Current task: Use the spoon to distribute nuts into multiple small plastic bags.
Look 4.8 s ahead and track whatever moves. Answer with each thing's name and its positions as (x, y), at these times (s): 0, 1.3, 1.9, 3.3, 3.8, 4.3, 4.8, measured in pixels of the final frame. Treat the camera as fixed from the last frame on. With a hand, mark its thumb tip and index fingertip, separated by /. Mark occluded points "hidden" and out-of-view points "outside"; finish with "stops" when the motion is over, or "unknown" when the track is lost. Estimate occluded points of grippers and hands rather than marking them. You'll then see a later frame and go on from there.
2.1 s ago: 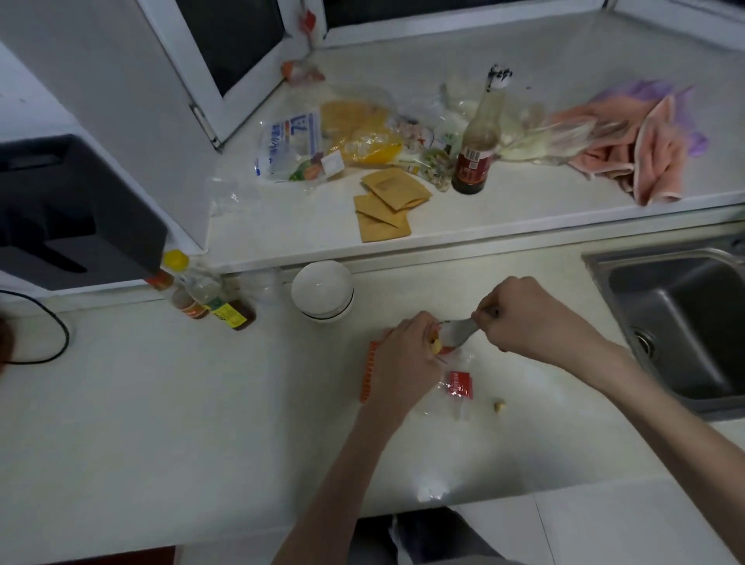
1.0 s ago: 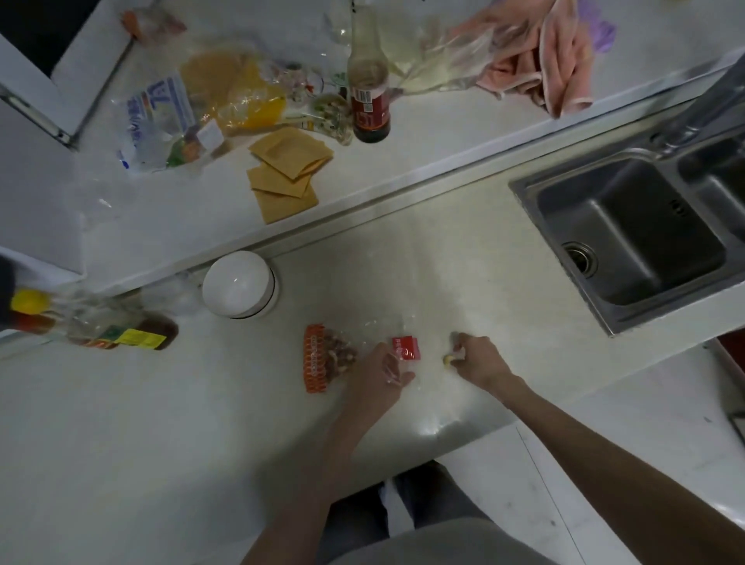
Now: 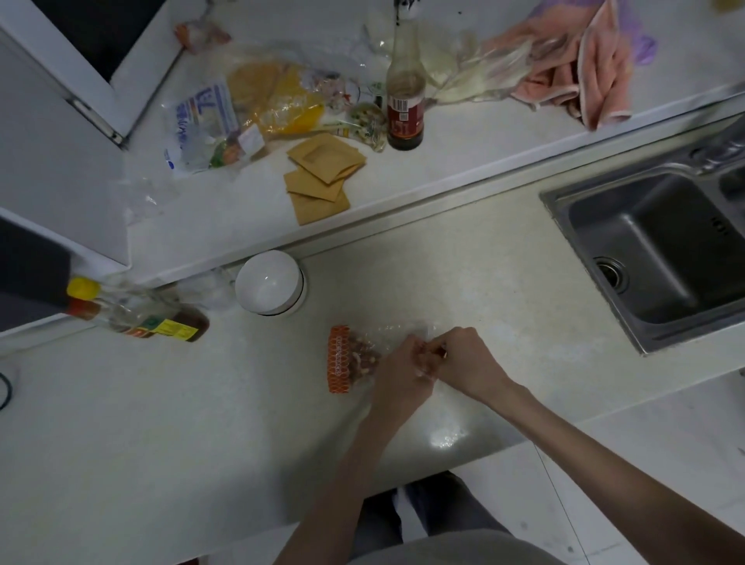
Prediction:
white ceramic spoon with red pattern: hidden (461, 353) (407, 357) (375, 360) (410, 355) (450, 354) (468, 332)
large nut bag with orange edge and red label: (371, 356) (382, 362) (373, 358) (352, 358) (364, 360) (372, 357) (364, 363)
small clear plastic bag: (424, 359) (343, 383) (327, 365) (309, 362) (307, 360) (333, 359) (400, 351)
left hand: (426, 369)/(427, 360) (364, 385)/(349, 385) (337, 362)/(335, 363) (319, 360)/(317, 361) (319, 358)/(318, 357) (337, 360)/(339, 347) (408, 351)/(402, 343)
right hand: (428, 359)/(429, 371) (478, 343)/(480, 351) (433, 349)/(429, 364) (386, 362)/(383, 362) (441, 366)/(422, 358) (477, 368)/(458, 359) (500, 327)/(481, 333)

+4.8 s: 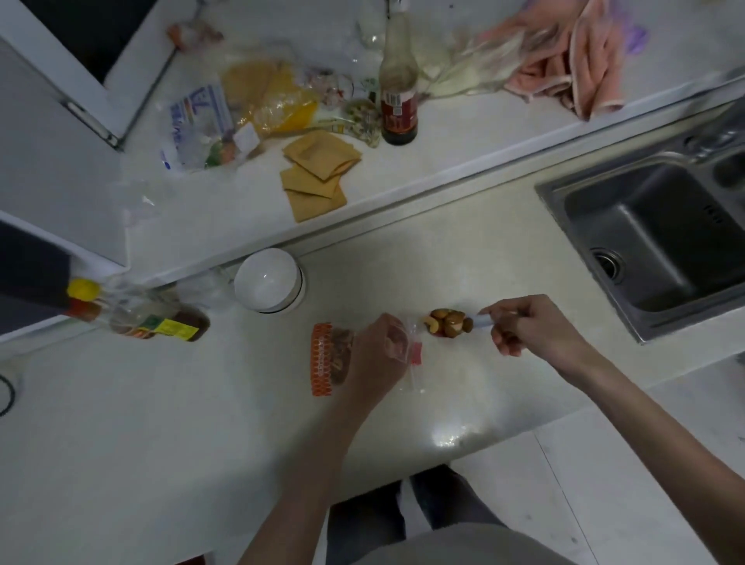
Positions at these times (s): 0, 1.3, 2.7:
white ceramic spoon with red pattern: (466, 323) (392, 256) (557, 315)
small clear plastic bag: (399, 344) (358, 310) (493, 339)
left hand: (407, 344)/(401, 335) (380, 303)/(362, 288) (486, 349)/(491, 337)
right hand: (497, 317)/(479, 324) (432, 230)/(408, 250) (597, 307)/(580, 309)

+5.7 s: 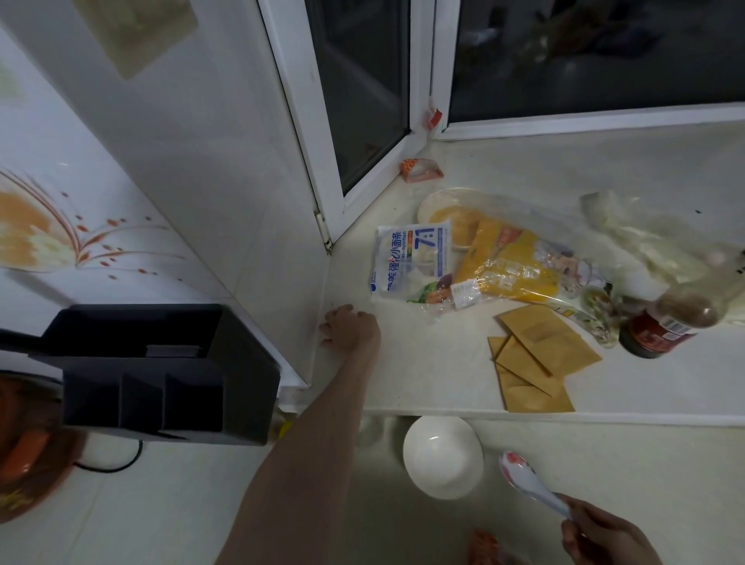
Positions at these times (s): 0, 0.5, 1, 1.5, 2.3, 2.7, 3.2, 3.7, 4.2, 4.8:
white ceramic spoon with red pattern: (532, 485) (549, 469) (601, 514) (672, 560) outside outside outside outside outside outside
small clear plastic bag: (335, 326) (403, 299) (522, 453) (551, 531) outside outside outside outside outside outside
left hand: (359, 318)/(352, 309) (394, 312)/(392, 304) (520, 439)/(506, 436) (533, 517)/(510, 502) outside outside outside outside outside outside
right hand: (567, 526)/(552, 506) (567, 519)/(560, 520) outside outside outside outside outside outside outside outside

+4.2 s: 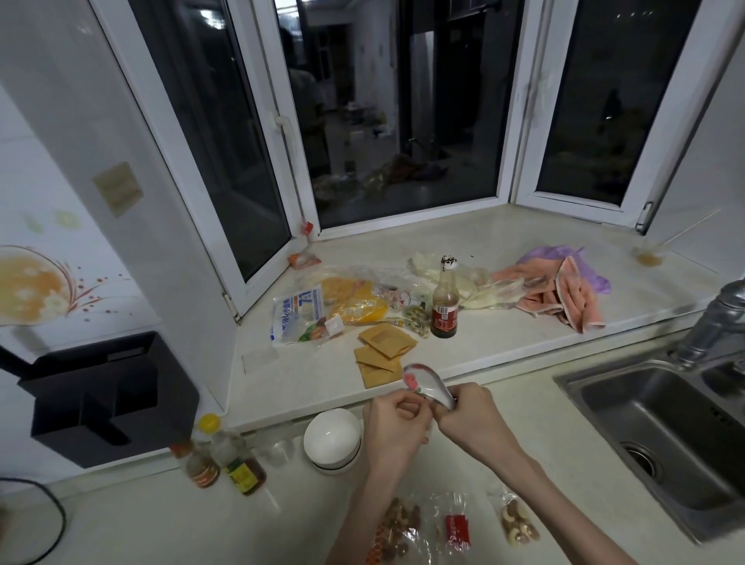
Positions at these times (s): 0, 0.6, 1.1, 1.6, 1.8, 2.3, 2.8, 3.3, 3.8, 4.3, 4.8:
white ceramic spoon with red pattern: (432, 386) (428, 398) (424, 396) (429, 388) (424, 394) (427, 419) (406, 459) (490, 517) (483, 520) (449, 514) (439, 497)
large nut bag with orange edge and red label: (421, 529) (421, 529) (421, 529) (421, 529) (421, 529) (421, 529) (421, 529) (424, 537) (415, 542) (411, 540) (405, 528)
small clear plastic bag: (430, 408) (422, 421) (417, 418) (413, 413) (409, 412) (413, 451) (394, 484) (357, 510) (362, 529) (374, 529) (359, 524)
left hand: (424, 402)/(429, 408) (423, 412)/(425, 424) (413, 413)/(402, 432) (402, 413)/(392, 422) (419, 412)/(408, 396) (440, 483)/(424, 426) (419, 491)/(406, 462) (374, 519)/(361, 516) (383, 536)/(374, 531) (392, 532)/(384, 524) (370, 517)/(370, 515)
right hand: (434, 403)/(451, 424) (432, 413)/(444, 433) (426, 410)/(441, 426) (429, 405)/(440, 422) (426, 411)/(430, 430) (423, 434)/(432, 453) (405, 473)/(417, 499) (516, 541)/(507, 531) (481, 518)/(486, 506) (471, 517)/(460, 514) (458, 492)/(452, 492)

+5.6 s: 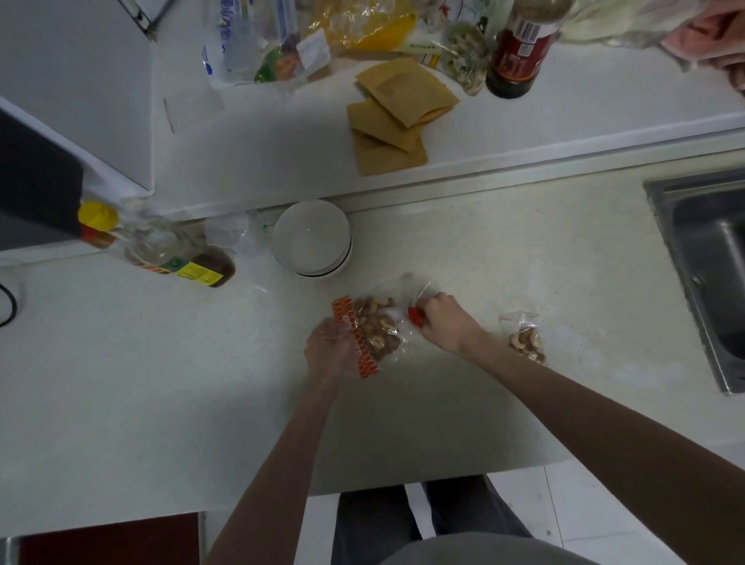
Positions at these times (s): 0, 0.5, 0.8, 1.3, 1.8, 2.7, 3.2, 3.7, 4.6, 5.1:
white ceramic spoon with red pattern: (405, 313) (391, 317) (395, 323) (413, 323) (441, 317) (515, 303) (561, 262) (561, 264) (515, 315) (467, 326)
large nut bag with orange edge and red label: (385, 327) (377, 329) (376, 329) (391, 323) (397, 319) (420, 341) (420, 341) (420, 341) (420, 341) (403, 335)
small clear plastic bag: (333, 334) (330, 332) (330, 328) (330, 322) (332, 318) (391, 307) (477, 278) (488, 274) (404, 319) (339, 339)
left hand: (349, 333)/(348, 329) (351, 332)/(346, 329) (346, 329)/(342, 325) (344, 324)/(343, 318) (345, 319)/(346, 311) (393, 301)/(404, 301) (479, 280)/(486, 260) (489, 285)/(490, 259) (417, 316)/(411, 315) (351, 340)/(347, 341)
right hand: (416, 316)/(421, 318) (413, 324)/(416, 336) (424, 335)/(414, 341) (451, 336)/(439, 327) (471, 324)/(457, 323) (560, 318)/(537, 317) (611, 250)/(605, 279) (597, 236)/(640, 263) (550, 319)/(542, 327) (498, 327)/(494, 336)

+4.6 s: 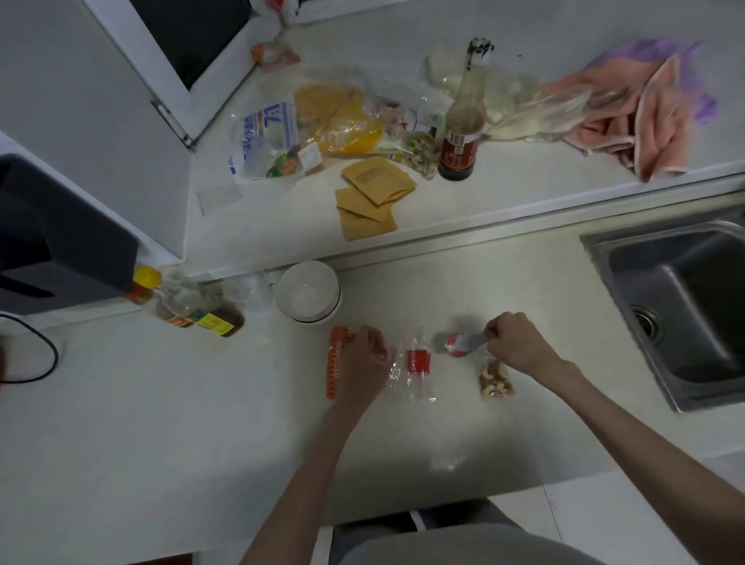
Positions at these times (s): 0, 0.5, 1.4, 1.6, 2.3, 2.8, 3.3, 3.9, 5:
white ceramic spoon with red pattern: (469, 343) (435, 356) (389, 365) (375, 362) (381, 373) (401, 371) (427, 368) (452, 366) (471, 330)
large nut bag with orange edge and red label: (388, 366) (379, 362) (361, 362) (356, 362) (359, 368) (371, 371) (376, 371) (377, 371) (386, 374)
small clear plastic bag: (378, 348) (329, 372) (322, 382) (325, 382) (321, 382) (322, 383) (324, 383) (326, 382) (389, 351)
left hand: (390, 346)/(383, 344) (340, 374)/(336, 373) (337, 379)/(332, 380) (339, 384)/(333, 383) (332, 383)/(329, 382) (337, 383)/(331, 383) (346, 386)/(337, 381) (339, 384)/(335, 378) (389, 356)/(392, 343)
right hand: (496, 344)/(492, 352) (461, 355)/(457, 364) (407, 360)/(407, 367) (394, 366)/(397, 372) (403, 385)/(392, 387) (426, 381)/(415, 380) (454, 380)/(441, 380) (477, 377)/(465, 375) (513, 339)/(486, 341)

